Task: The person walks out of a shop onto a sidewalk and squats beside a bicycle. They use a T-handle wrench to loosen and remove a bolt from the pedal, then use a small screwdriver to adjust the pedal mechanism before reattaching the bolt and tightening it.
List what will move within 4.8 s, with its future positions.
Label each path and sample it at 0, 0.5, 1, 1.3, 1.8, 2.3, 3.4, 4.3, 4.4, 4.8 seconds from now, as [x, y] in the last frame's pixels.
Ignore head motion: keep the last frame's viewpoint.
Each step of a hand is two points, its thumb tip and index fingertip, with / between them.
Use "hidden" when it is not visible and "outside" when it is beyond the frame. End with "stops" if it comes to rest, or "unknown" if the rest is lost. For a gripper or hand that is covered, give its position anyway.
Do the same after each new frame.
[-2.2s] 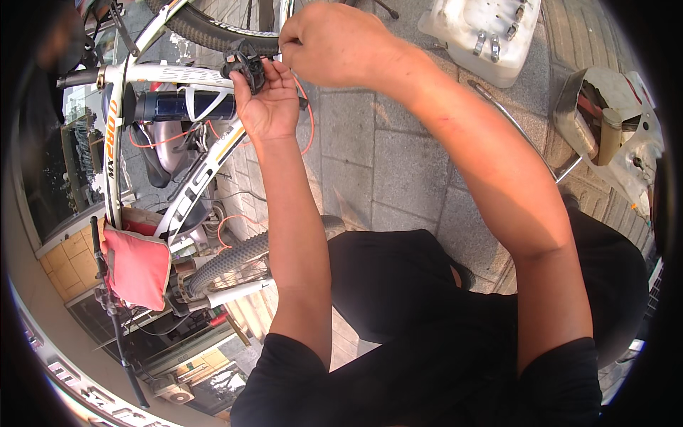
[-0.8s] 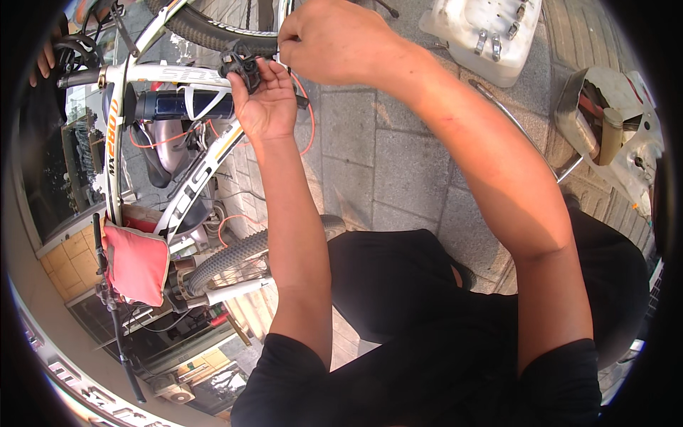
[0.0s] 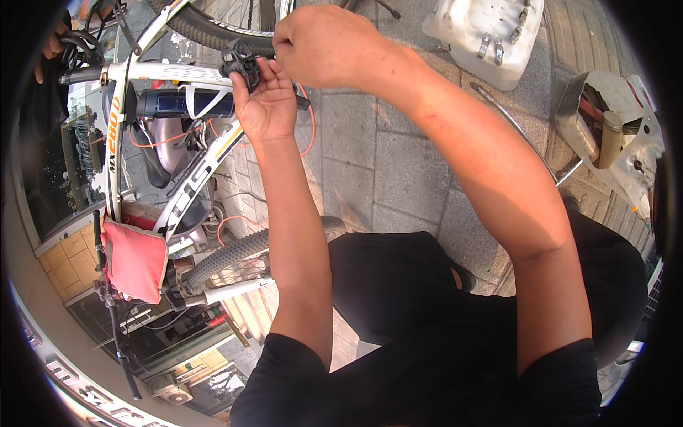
right hand: [288, 62]/[299, 59] [295, 58]/[300, 55] [296, 57]/[301, 55] [296, 41]/[313, 46] [301, 55]/[304, 55] [295, 43]/[307, 41] [304, 54]/[302, 52] [286, 43]/[300, 46] [297, 31]/[306, 28] [312, 35]/[322, 34]

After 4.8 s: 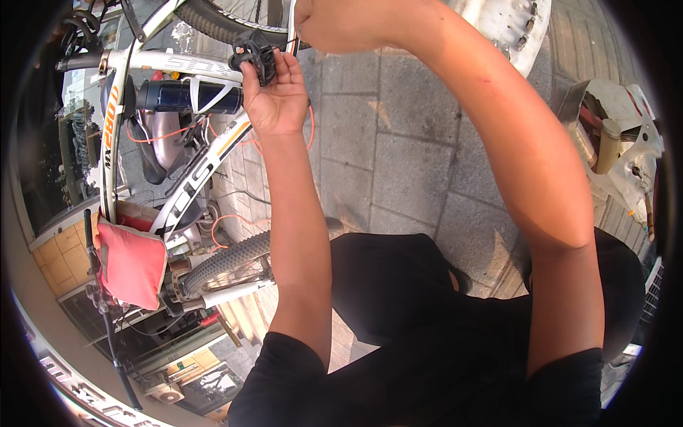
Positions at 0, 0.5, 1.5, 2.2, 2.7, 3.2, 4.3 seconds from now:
small thin screwdriver: [292, 41] [292, 40] [281, 33] [279, 36] hidden hidden [299, 34]
right hand: [330, 32]/[338, 32] [317, 29]/[322, 35] [316, 21]/[320, 17] [312, 29]/[320, 22] [306, 25]/[310, 20] [297, 33]/[297, 25] [341, 29]/[344, 31]

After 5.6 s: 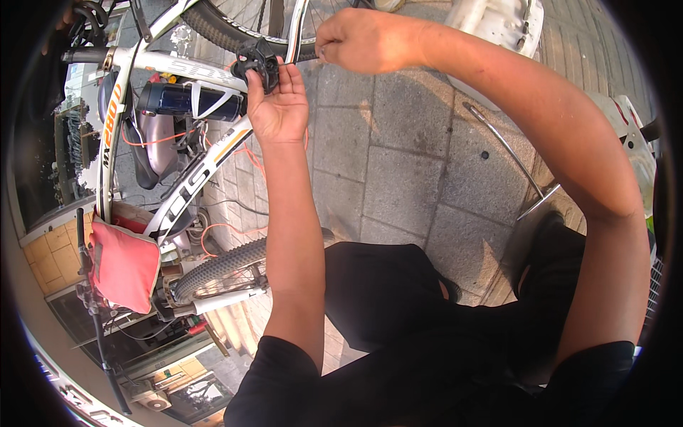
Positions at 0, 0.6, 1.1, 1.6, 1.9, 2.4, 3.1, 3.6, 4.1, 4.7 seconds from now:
small thin screwdriver: [306, 61] [298, 64] [296, 68] stops
right hand: [331, 49]/[325, 56] [330, 58]/[330, 65] [316, 68]/[326, 78] [319, 66]/[325, 76] [316, 69]/[323, 78] [314, 66]/[324, 77] [321, 64]/[317, 74] [316, 61]/[317, 70] [313, 64]/[316, 73] [309, 70]/[312, 78]

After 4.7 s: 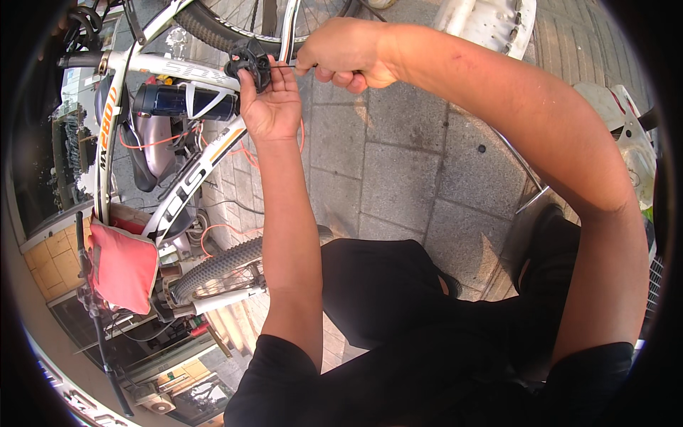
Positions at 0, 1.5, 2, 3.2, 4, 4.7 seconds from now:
right hand: [301, 66]/[304, 74] [301, 67]/[306, 76] [308, 68]/[311, 75] [310, 58]/[319, 52] [315, 52]/[325, 49] [312, 50]/[317, 52]

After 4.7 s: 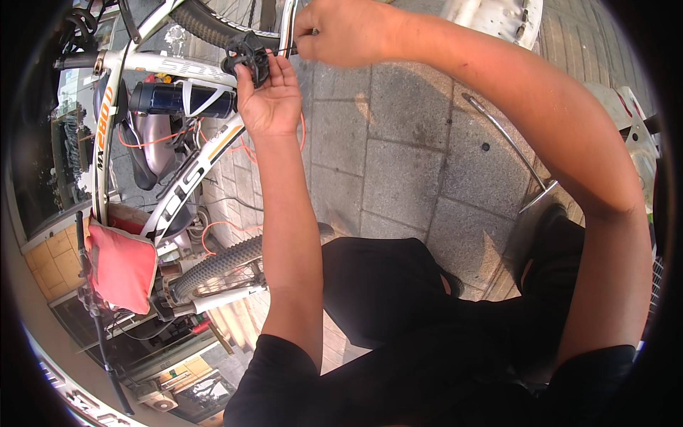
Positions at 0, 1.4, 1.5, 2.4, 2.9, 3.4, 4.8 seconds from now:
right hand: [312, 45]/[317, 46] [310, 39]/[317, 38] [311, 40]/[317, 37] [311, 45]/[319, 41] [303, 48]/[317, 40] [305, 48]/[318, 40] [307, 70]/[312, 61]

